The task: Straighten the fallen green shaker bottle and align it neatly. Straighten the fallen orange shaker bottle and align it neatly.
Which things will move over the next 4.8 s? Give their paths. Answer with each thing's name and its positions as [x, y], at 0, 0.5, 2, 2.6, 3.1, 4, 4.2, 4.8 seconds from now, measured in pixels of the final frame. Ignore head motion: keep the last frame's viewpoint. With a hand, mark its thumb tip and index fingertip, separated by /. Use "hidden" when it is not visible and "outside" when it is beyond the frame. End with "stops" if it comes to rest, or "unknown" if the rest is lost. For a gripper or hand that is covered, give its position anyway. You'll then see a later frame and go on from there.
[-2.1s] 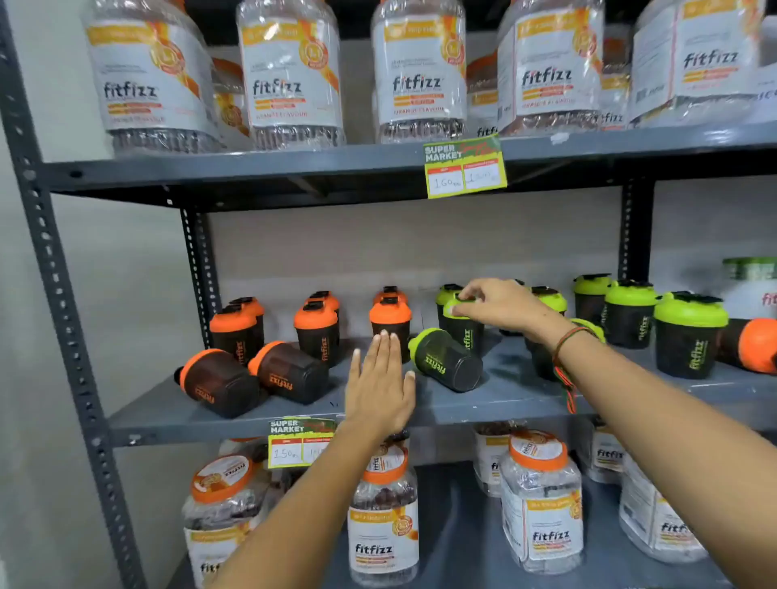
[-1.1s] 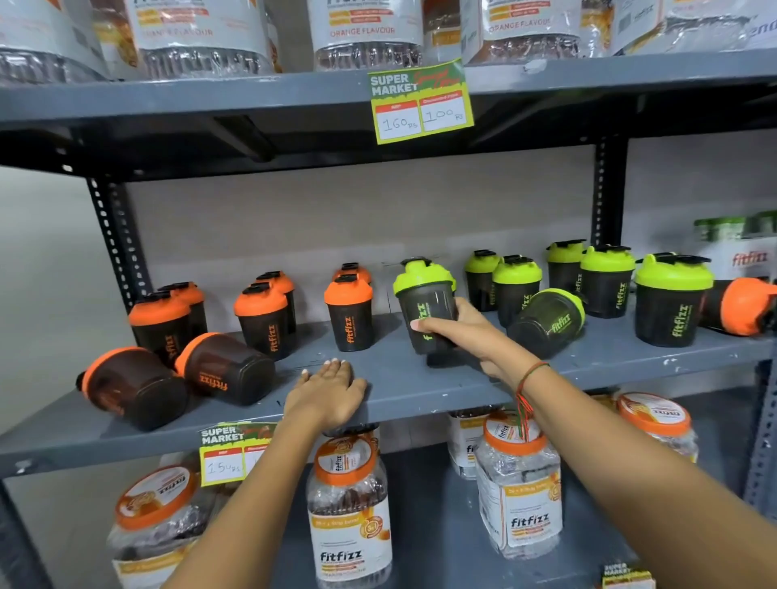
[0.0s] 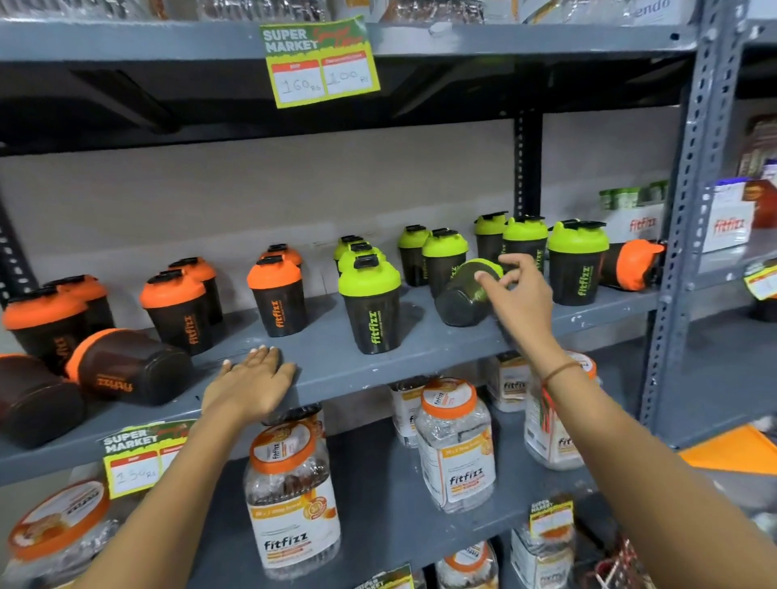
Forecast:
orange-lidded black shaker bottle: [130, 367] [130, 367] [130, 367] [130, 367] [134, 365] [269, 321] stops
left hand: [290, 362]/[276, 346] [290, 362]/[275, 342] [286, 361]/[273, 348] outside outside outside outside outside
right hand: [479, 272]/[498, 261] [450, 266]/[506, 266] [440, 231]/[483, 195] [70, 282]/[92, 243] [93, 392]/[159, 342] [257, 334]/[281, 305] [254, 336]/[289, 297] outside/[10, 325]

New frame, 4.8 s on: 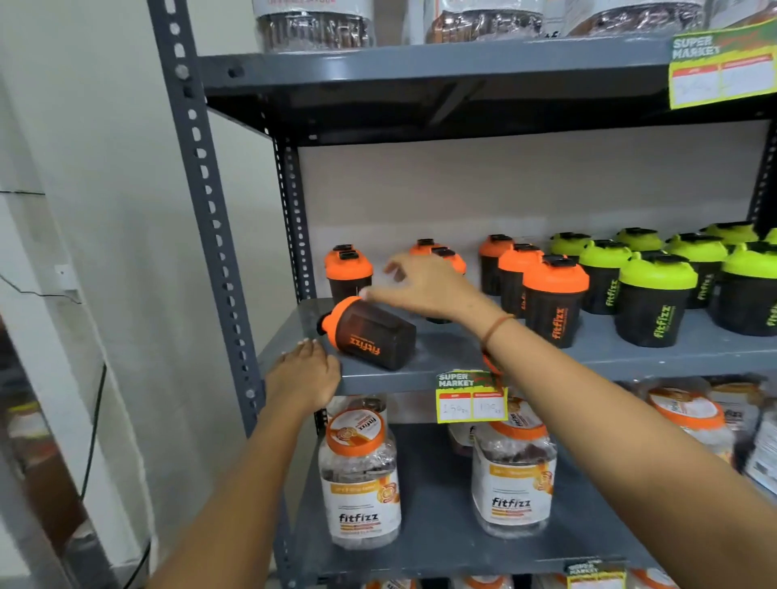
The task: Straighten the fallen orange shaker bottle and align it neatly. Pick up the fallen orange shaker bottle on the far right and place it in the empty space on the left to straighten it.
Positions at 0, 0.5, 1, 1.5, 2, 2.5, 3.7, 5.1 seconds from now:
orange-lidded black shaker bottle: [369, 333] [383, 321] [458, 300] [462, 310] stops
orange-lidded black shaker bottle: outside outside outside outside outside outside outside [474, 198]
left hand: [330, 354]/[315, 338] [329, 354]/[314, 339] [331, 354]/[316, 339] [330, 353]/[316, 342] [494, 237]/[485, 216] outside [741, 333]/[704, 338] [374, 348]/[355, 322]
right hand: [362, 292]/[384, 275] [359, 331]/[385, 313] [447, 307]/[457, 282] [457, 318]/[472, 286] [605, 239]/[613, 224] outside outside [481, 223]/[481, 157]

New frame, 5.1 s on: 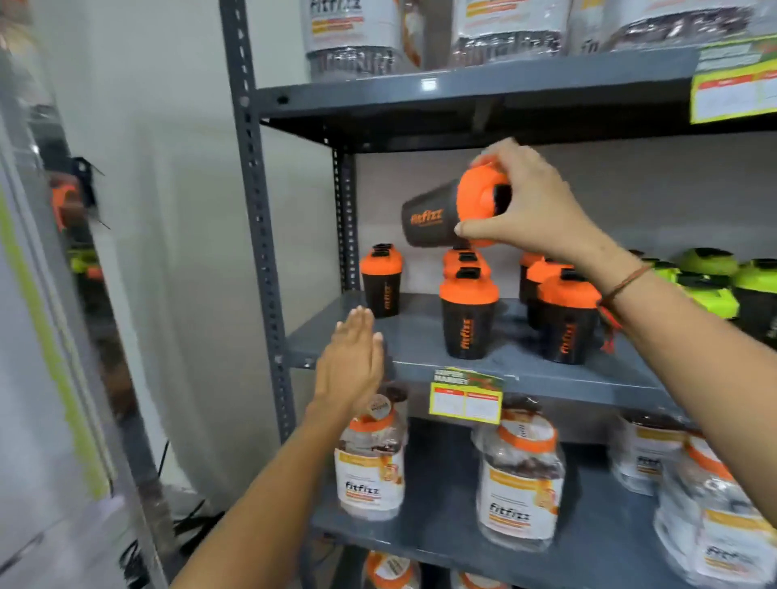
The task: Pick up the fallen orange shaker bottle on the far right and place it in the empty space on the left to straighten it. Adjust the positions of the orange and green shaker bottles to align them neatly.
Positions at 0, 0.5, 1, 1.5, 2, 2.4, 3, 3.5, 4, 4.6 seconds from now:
green-lidded black shaker bottle: [704, 304] [704, 304] [704, 304] [704, 304] [704, 304] [704, 304] [704, 304] [704, 304] [704, 304] [684, 326]
orange-lidded black shaker bottle: [456, 209] [377, 303] stops
left hand: [376, 336]/[366, 311] [347, 342]/[338, 328] [348, 341]/[340, 327] [378, 335]/[371, 314] [388, 343]/[379, 323] [392, 338]/[368, 329] [394, 338]/[371, 329] [390, 331]/[347, 309] [603, 385]/[555, 316] [599, 351]/[544, 328]
right hand: [460, 231]/[475, 171] [364, 300]/[362, 267] [362, 299]/[349, 270] [468, 258]/[502, 229] [453, 343]/[475, 308] [453, 343]/[474, 309] [454, 341]/[476, 306] [456, 339]/[479, 305] [648, 326]/[687, 313] [663, 355]/[686, 320]

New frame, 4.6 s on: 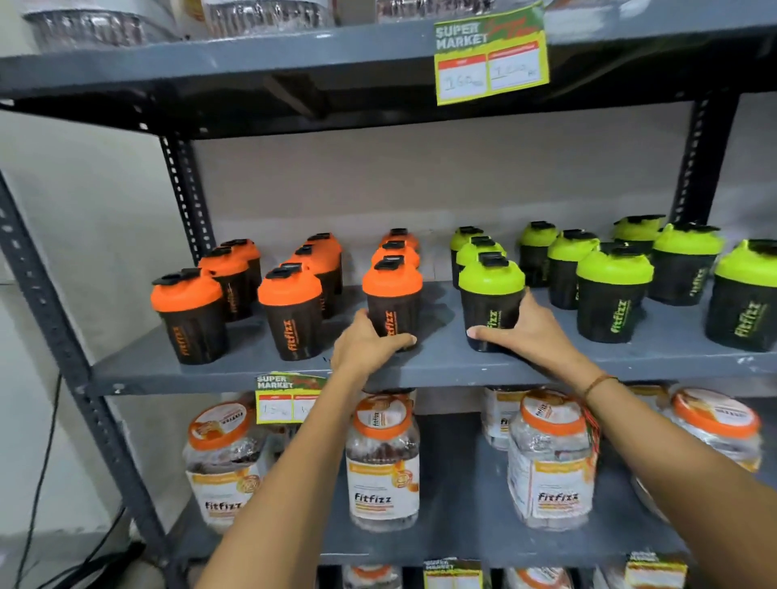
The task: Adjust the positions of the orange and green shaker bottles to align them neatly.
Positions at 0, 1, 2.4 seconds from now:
green-lidded black shaker bottle: [612, 293] [612, 293] [592, 295]
left hand: [416, 335]/[377, 316] [443, 321]/[395, 311] [674, 324]/[598, 306]
right hand: [468, 332]/[500, 294] [534, 309]/[556, 289] [724, 324]/[728, 288]

